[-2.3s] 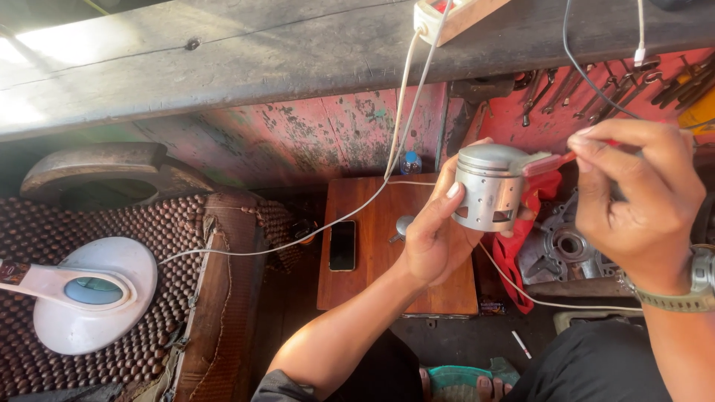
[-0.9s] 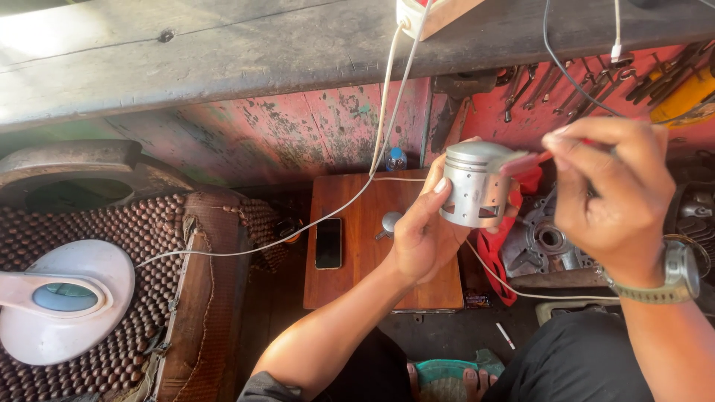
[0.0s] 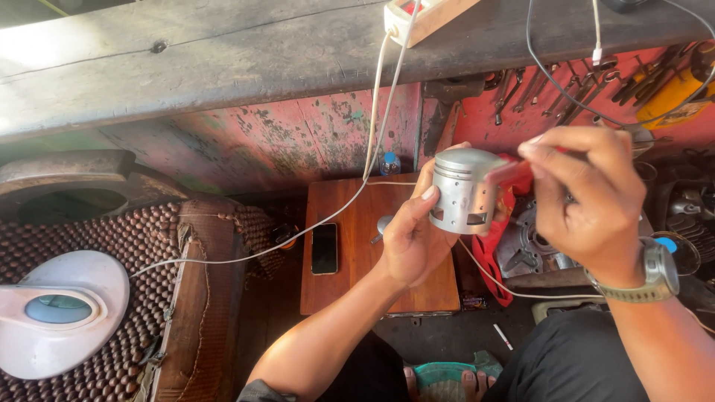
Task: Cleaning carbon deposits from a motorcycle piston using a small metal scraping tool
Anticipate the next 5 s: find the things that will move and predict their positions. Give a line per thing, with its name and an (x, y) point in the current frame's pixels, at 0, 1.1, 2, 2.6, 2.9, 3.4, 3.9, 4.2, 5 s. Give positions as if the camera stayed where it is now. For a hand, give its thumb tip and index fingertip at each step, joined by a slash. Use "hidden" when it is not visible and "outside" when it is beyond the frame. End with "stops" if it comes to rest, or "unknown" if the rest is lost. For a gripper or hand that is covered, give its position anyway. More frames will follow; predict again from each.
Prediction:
silver metal piston: (465, 191) (461, 187) (463, 185) (468, 178) (464, 178) (458, 180) (452, 184) stops
small red-handled brush: (530, 164) (534, 158) (524, 165) (524, 164) (516, 168) (523, 157) (518, 157) (511, 164) (513, 158)
left hand: (433, 196)/(467, 147) (436, 197)/(455, 140) (444, 200)/(451, 137) (467, 201)/(443, 139) (464, 200)/(441, 139) (442, 194)/(447, 139) (417, 171)/(452, 139) (407, 171)/(451, 141) (404, 164)/(455, 138)
right hand: (533, 159)/(528, 150) (533, 156)/(531, 144) (528, 165)/(516, 152) (533, 163)/(517, 149) (528, 162)/(509, 149) (525, 152)/(515, 139) (520, 156)/(510, 141) (517, 162)/(503, 146) (520, 159)/(503, 144)

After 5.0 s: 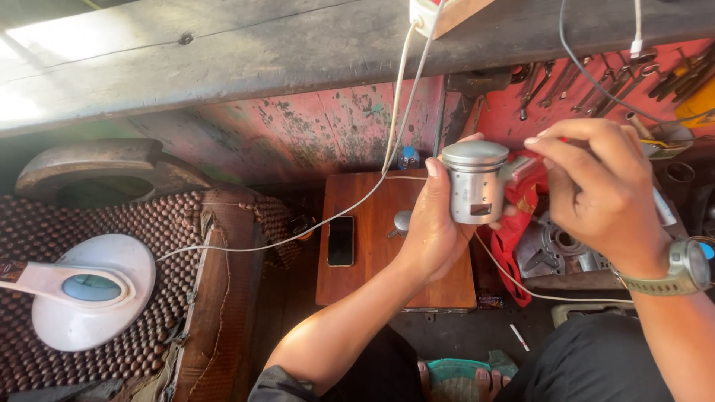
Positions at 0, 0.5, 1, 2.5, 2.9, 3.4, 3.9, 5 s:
silver metal piston: (476, 182) (485, 186) (482, 185) (481, 179) (480, 179) (480, 181) (483, 182) (497, 185)
small red-handled brush: (541, 157) (544, 168) (548, 159) (545, 159) (550, 154) (548, 158) (546, 162) (559, 164)
left hand: (427, 160)/(480, 135) (444, 162)/(492, 141) (438, 160)/(493, 140) (434, 152)/(494, 143) (433, 153)/(492, 140) (438, 157)/(499, 145) (443, 165)/(496, 140) (463, 182)/(506, 134)
right hand: (548, 158)/(531, 143) (551, 158)/(533, 148) (554, 151)/(554, 143) (548, 157)/(546, 143) (548, 152)/(553, 140) (549, 155)/(552, 145) (549, 157)/(553, 145) (565, 157)/(556, 143)

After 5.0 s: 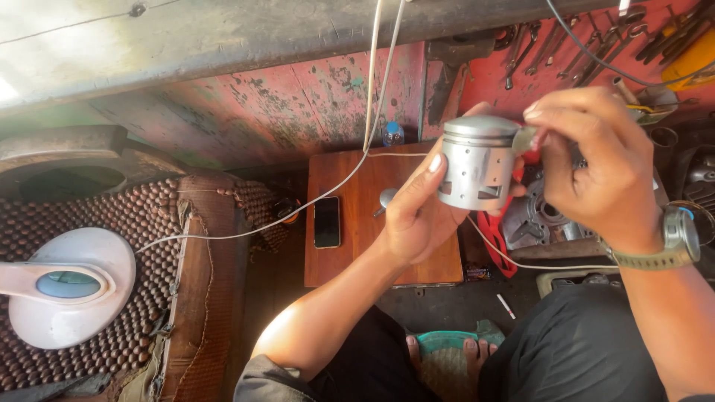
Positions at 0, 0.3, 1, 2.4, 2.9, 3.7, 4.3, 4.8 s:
silver metal piston: (477, 162) (478, 164) (479, 165) (468, 160) (460, 157) (455, 166) (451, 167) (448, 171)
small red-handled brush: (541, 136) (545, 132) (539, 150) (545, 117) (538, 124) (538, 113) (525, 127) (532, 123)
left hand: (441, 160)/(486, 107) (446, 170)/(481, 106) (444, 168)/(482, 104) (434, 167)/(468, 111) (424, 162)/(461, 110) (406, 141)/(465, 116) (400, 137)/(462, 117) (394, 141)/(461, 117)
right hand: (547, 128)/(536, 114) (555, 122)/(539, 108) (550, 140)/(534, 129) (536, 137)/(516, 115) (520, 150)/(502, 125) (526, 138)/(507, 109) (506, 159)/(491, 128) (525, 145)/(504, 118)

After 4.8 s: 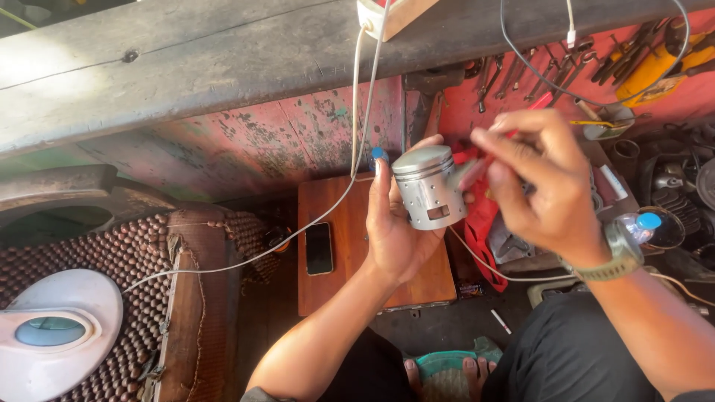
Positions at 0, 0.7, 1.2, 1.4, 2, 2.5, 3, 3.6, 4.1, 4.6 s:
silver metal piston: (429, 188) (434, 183) (443, 179) (442, 176) (436, 180) (432, 180) (433, 184) stops
small red-handled brush: (503, 141) (511, 134) (511, 139) (508, 144) (508, 139) (502, 148) (496, 157) (487, 154) (488, 170) (489, 176)
left hand: (377, 162)/(438, 137) (381, 164)/(441, 136) (413, 186)/(435, 127) (418, 186)/(433, 127) (407, 179)/(445, 139) (400, 177)/(444, 138) (399, 181)/(447, 141) (402, 186)/(450, 143) (399, 184)/(449, 141) (395, 186)/(448, 146)
right hand: (498, 161)/(476, 137) (499, 155)/(480, 129) (501, 159)/(481, 131) (499, 168)/(482, 133) (498, 161)/(480, 130) (505, 166)/(476, 139) (501, 166)/(480, 152) (504, 154)/(484, 136) (501, 174)/(475, 143) (496, 182)/(478, 164)

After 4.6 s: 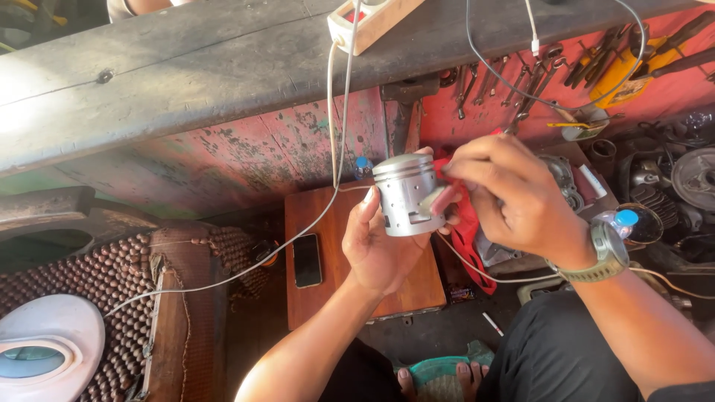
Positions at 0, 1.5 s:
small red-handled brush: (463, 179) (472, 144)
right hand: (471, 184)/(450, 168) (479, 149)/(456, 131)

